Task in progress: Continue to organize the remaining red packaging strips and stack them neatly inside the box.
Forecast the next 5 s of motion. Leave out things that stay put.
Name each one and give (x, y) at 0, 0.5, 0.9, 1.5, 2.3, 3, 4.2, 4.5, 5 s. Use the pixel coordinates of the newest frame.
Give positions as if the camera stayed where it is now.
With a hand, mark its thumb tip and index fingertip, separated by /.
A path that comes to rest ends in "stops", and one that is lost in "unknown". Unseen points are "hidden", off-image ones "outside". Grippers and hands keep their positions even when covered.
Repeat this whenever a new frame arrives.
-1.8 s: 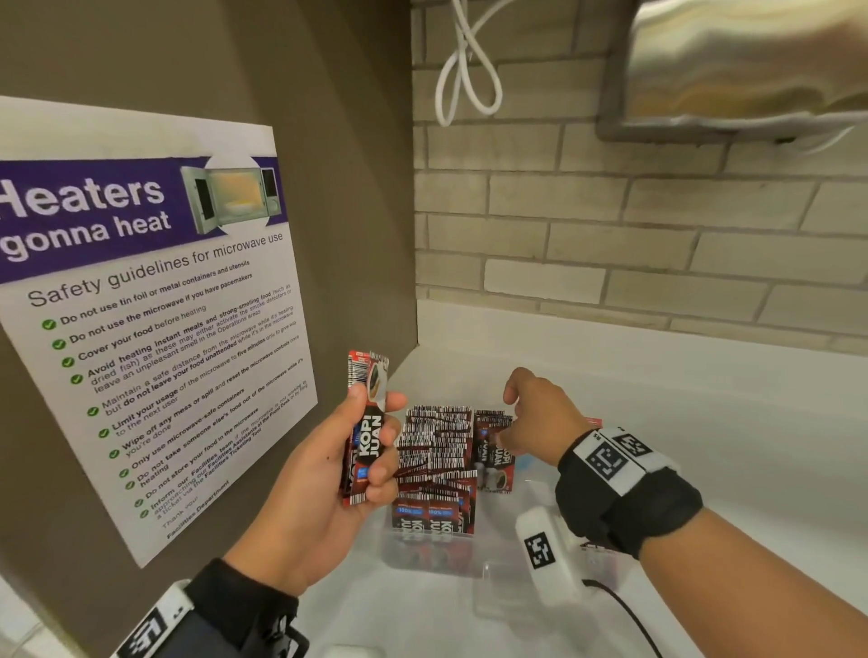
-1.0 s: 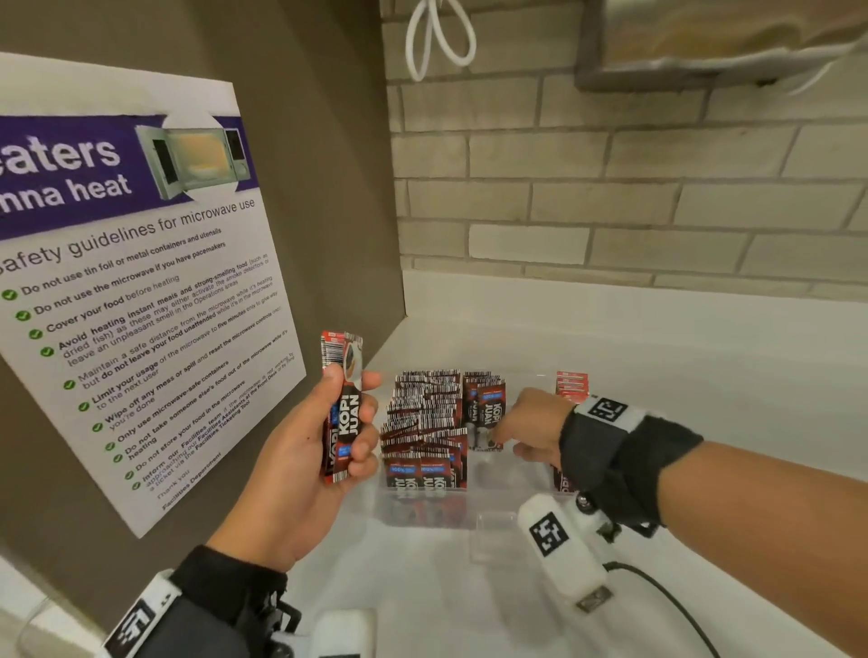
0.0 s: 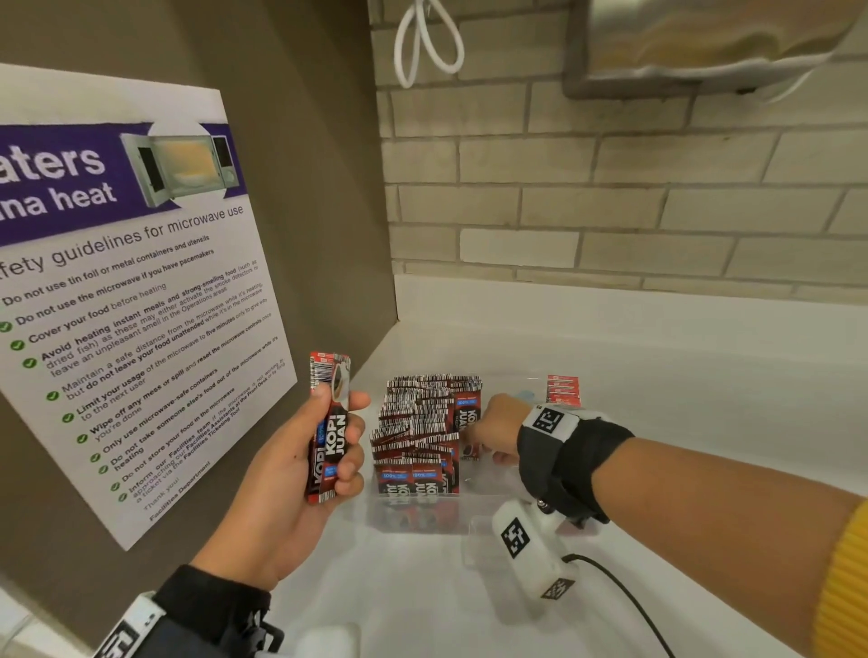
red and black coffee sachet: hidden (375, 383) (413, 322) (470, 323) (469, 349) (492, 358) (470, 430) stops
red and black coffee sachet: hidden hidden hidden hidden hidden hidden (340, 381) (397, 365) (404, 357)
bunch of red coffee sachets: (327, 427) (363, 388) (376, 335) (406, 348) (393, 329) (325, 344) (327, 380) (366, 368) (422, 376)
left hand: (329, 384)/(370, 397) (383, 392)/(412, 363) (414, 327)/(424, 311) (440, 344)/(443, 324) (441, 329)/(431, 318) (330, 299)/(358, 318) (338, 375)/(360, 349) (399, 365)/(417, 343) (408, 376)/(448, 375)
right hand: (462, 437)/(475, 441) (476, 360)/(478, 376) (419, 354)/(425, 338) (449, 350)/(452, 326) (464, 345)/(481, 338) (508, 335)/(508, 335) (481, 373)/(493, 350) (397, 395)/(405, 371) (388, 403)/(415, 360)

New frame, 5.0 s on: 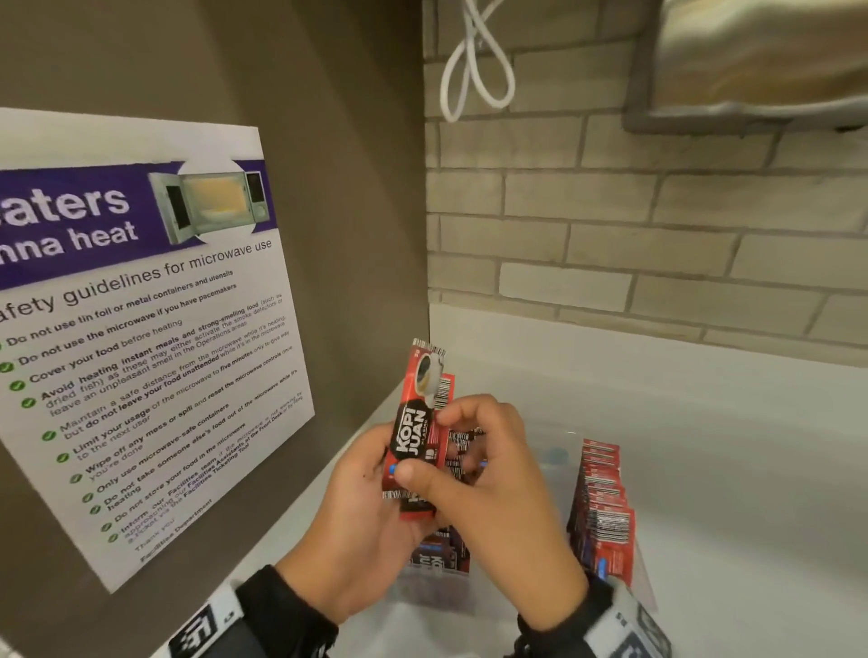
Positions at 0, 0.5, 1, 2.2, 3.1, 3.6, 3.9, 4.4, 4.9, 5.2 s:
red and black coffee sachet: (414, 421) (447, 427) (446, 419) (491, 497) (482, 508) (482, 508) (482, 508) hidden hidden hidden
bunch of red coffee sachets: (433, 444) (395, 423) (367, 383) (319, 449) (352, 461) (438, 420) (476, 431) (501, 495) (487, 500) (486, 499)
left hand: (417, 442)/(462, 446) (434, 439)/(439, 442) (414, 390)/(408, 385) (352, 439)/(374, 431) (356, 426)/(401, 416) (420, 439)/(419, 409) (470, 407)/(483, 388) (391, 441)/(392, 409) (404, 566)/(392, 446) (412, 594)/(399, 459)
right hand: (391, 472)/(427, 424) (479, 415)/(495, 353) (461, 448)/(468, 446) (512, 464)/(513, 465) (483, 417)/(486, 393) (485, 427)/(495, 406) (490, 429)/(491, 415) (517, 505)/(527, 498) (501, 512)/(508, 509) (489, 523)/(509, 492)

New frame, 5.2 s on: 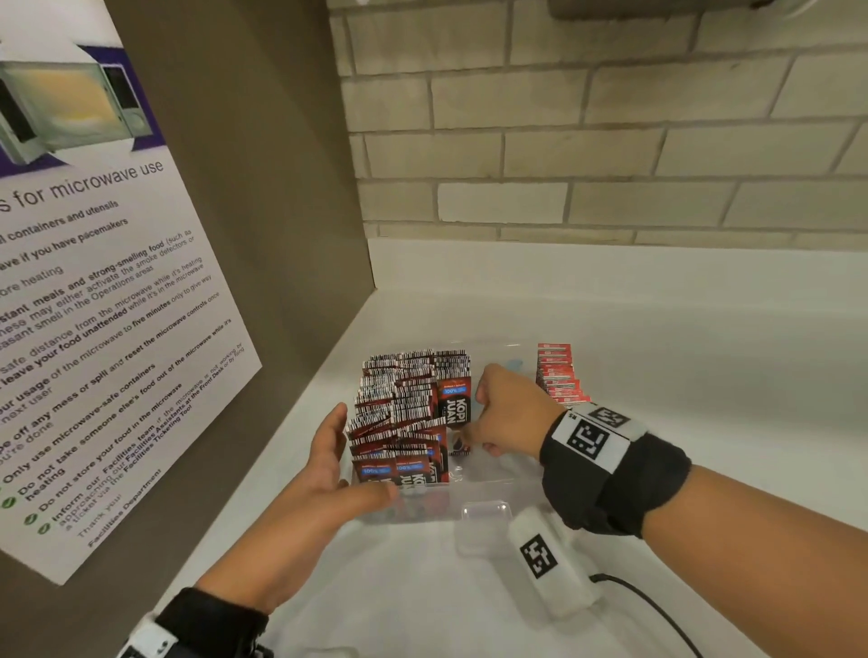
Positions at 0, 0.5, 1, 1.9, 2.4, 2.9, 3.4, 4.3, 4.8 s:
bunch of red coffee sachets: (574, 447) (574, 447) (585, 430) (597, 388) (480, 292) (445, 287) (416, 279) (466, 285) (301, 291)
red and black coffee sachet: hidden hidden hidden hidden hidden (486, 254) (467, 269) (540, 318) (484, 402)
left hand: (397, 509)/(362, 392) (402, 388)/(402, 306) (573, 447)/(579, 405) (548, 389)/(545, 308) (480, 361)/(496, 317) (442, 323)/(456, 291) (414, 303)/(422, 281) (449, 317)/(446, 293) (303, 293)/(314, 279)
right hand: (460, 436)/(475, 405) (579, 364)/(565, 344) (570, 416)/(549, 377) (573, 357)/(558, 327) (477, 290)/(485, 232) (441, 340)/(460, 317) (436, 354)/(433, 321) (491, 305)/(499, 264) (479, 368)/(479, 366)

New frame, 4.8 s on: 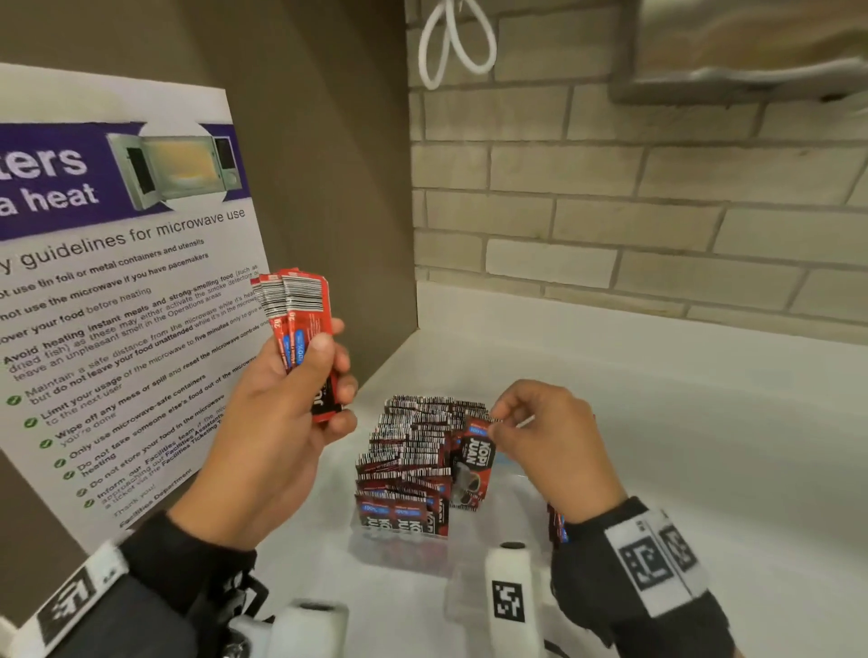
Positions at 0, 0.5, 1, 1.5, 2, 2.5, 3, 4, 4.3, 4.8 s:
bunch of red coffee sachets: (305, 345) (312, 364) (338, 386) (382, 384) (361, 365) (328, 371) (314, 381) (327, 399) (317, 399) (277, 447)
red and black coffee sachet: hidden hidden hidden (432, 367) (417, 364) (498, 335) (470, 474) (466, 500) stops
left hand: (330, 335)/(344, 323) (334, 354)/(353, 343) (350, 380)/(382, 364) (405, 384)/(427, 365) (389, 354)/(402, 347) (351, 360)/(361, 343) (342, 366)/(355, 352) (358, 391)/(376, 367) (347, 386)/(363, 371) (301, 423)/(320, 419)
right hand: (493, 424)/(491, 424) (482, 440)/(480, 432) (500, 418)/(494, 408) (428, 416)/(440, 395) (450, 413)/(424, 388) (543, 350)/(556, 329) (484, 435)/(470, 436) (495, 434)/(494, 423) (512, 433)/(514, 419) (475, 529)/(489, 479)

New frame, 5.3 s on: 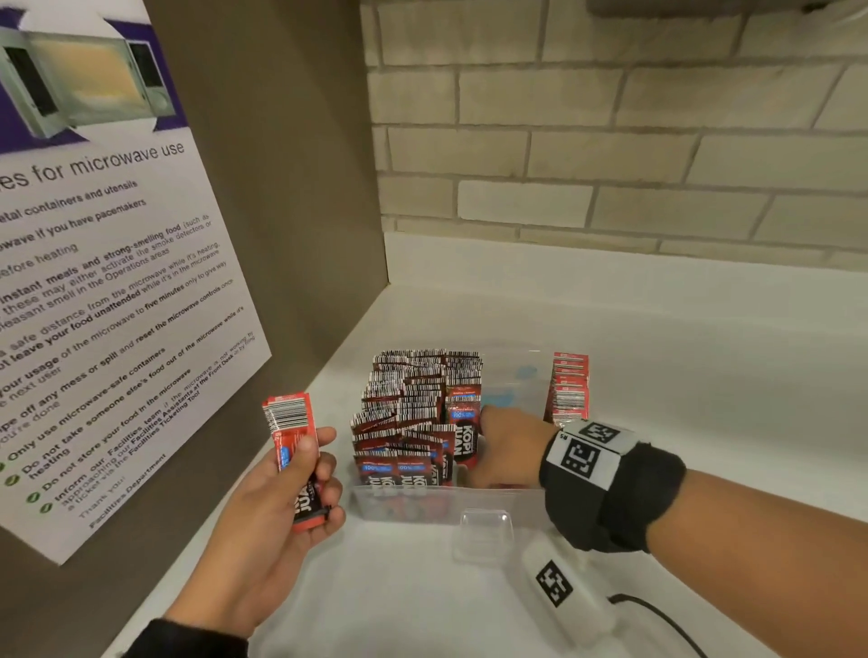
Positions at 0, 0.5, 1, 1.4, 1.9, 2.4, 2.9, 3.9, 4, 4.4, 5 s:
bunch of red coffee sachets: (296, 461) (294, 460) (299, 459) (303, 457) (300, 460) (297, 459) (297, 466) (298, 467) (301, 468) (287, 458) (317, 360)
red and black coffee sachet: (464, 437) (457, 427) (460, 419) (461, 429) (459, 423) (463, 429) (466, 419) (463, 422) (464, 424) (468, 437) (474, 448)
left hand: (313, 433)/(339, 428) (309, 432)/(335, 427) (317, 430)/(341, 427) (319, 427)/(343, 425) (317, 429)/(341, 427) (314, 430)/(338, 428) (316, 437)/(339, 432) (316, 437)/(339, 433) (320, 439)/(343, 435) (309, 431)/(331, 428) (330, 379)/(356, 347)
right hand: (455, 478)/(449, 452) (444, 466)/(452, 452) (447, 448)/(456, 444) (444, 463)/(457, 431) (440, 455)/(460, 423) (452, 465)/(463, 423) (447, 445)/(466, 422) (441, 452)/(465, 429) (445, 456)/(468, 427) (450, 477)/(460, 422) (447, 343)/(462, 329)

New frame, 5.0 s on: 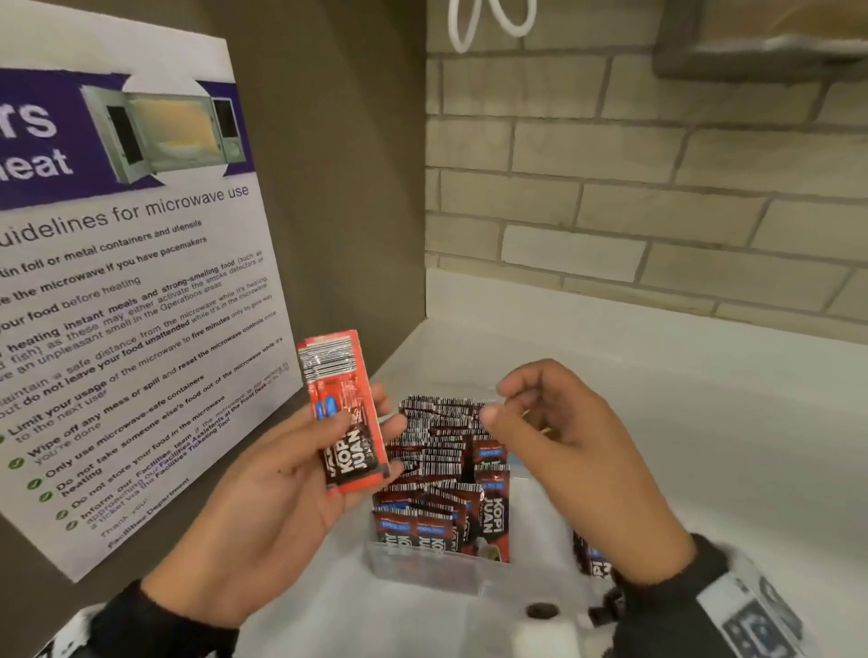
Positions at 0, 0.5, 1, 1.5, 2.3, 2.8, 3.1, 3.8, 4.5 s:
bunch of red coffee sachets: (343, 411) (421, 386) (396, 381) (400, 428) (310, 487) (322, 486) (312, 485) (303, 487) (299, 486)
red and black coffee sachet: hidden (481, 354) (428, 369) (523, 376) (503, 512) (498, 495) (496, 495) (488, 491) (488, 493)
left hand: (353, 439)/(385, 396) (440, 374)/(468, 361) (424, 373)/(447, 334) (447, 440)/(445, 417) (377, 477)/(368, 460) (356, 490)/(366, 474) (349, 490)/(356, 473) (343, 489)/(350, 469) (337, 488)/(348, 472)
right hand: (477, 406)/(494, 392) (465, 418)/(477, 390) (437, 430)/(466, 422) (495, 398)/(502, 381) (500, 551)/(492, 528) (482, 518)/(484, 490) (490, 539)/(489, 493) (493, 512)/(500, 489) (506, 520)/(509, 505)

